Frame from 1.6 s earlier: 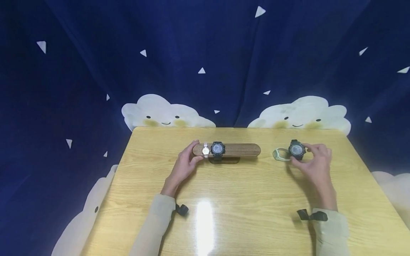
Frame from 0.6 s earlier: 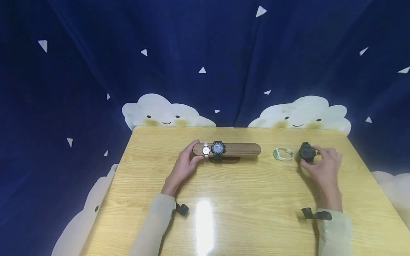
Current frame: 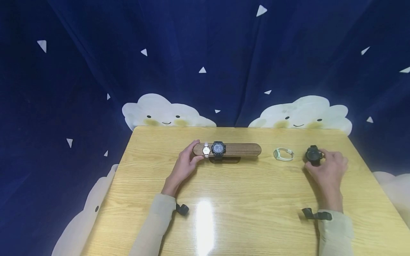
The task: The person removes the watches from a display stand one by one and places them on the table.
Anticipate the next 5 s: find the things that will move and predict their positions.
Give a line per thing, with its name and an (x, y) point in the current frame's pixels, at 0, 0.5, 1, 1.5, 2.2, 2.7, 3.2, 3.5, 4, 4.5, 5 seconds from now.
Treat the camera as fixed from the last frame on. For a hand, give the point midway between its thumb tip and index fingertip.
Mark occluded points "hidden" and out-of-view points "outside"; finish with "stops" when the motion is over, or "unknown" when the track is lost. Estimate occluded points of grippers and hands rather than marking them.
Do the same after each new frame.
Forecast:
right hand: (315, 156) (317, 158) (313, 159) (312, 159) (310, 154) (293, 151) (279, 152) (271, 153) (261, 154) (255, 150) (254, 149)

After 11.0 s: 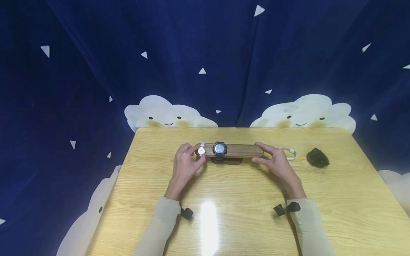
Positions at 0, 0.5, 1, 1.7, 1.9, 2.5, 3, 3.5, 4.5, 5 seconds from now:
small white-faced metal watch: (201, 150) (199, 150) (198, 149) (195, 149) (194, 149) (192, 148) (187, 147) (185, 148) (184, 149) (184, 151)
left hand: (204, 150) (202, 150) (201, 150) (198, 149) (197, 149) (195, 148) (190, 147) (187, 147) (187, 150) (186, 151)

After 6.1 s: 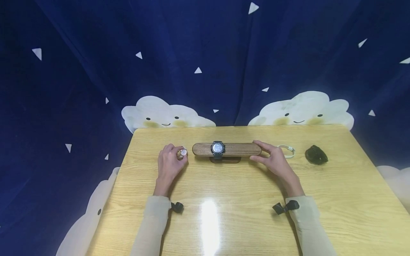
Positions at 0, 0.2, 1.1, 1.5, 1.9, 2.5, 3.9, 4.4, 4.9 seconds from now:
left hand: (186, 152) (186, 152) (185, 154) (185, 154) (185, 152) (185, 147) (198, 146) (202, 148) (205, 149)

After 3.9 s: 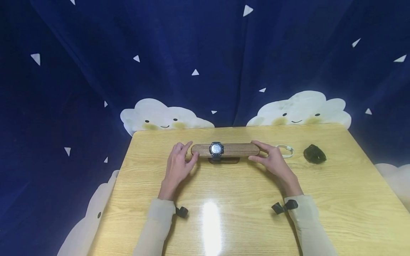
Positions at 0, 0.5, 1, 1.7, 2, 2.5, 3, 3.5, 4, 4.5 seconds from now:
left hand: (196, 147) (201, 149) (204, 150) (210, 151) (212, 151) (217, 151) stops

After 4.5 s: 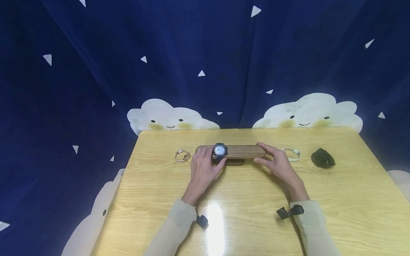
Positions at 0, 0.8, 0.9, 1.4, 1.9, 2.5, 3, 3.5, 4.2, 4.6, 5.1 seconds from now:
dark blue digital watch: (220, 150) (218, 151) (218, 150) (217, 151) (214, 151) (213, 152) (210, 151) (209, 152) (207, 151) stops
left hand: (221, 152) (220, 153) (220, 153) (219, 153) (215, 153) (214, 153) (212, 153) (211, 154) (209, 154) stops

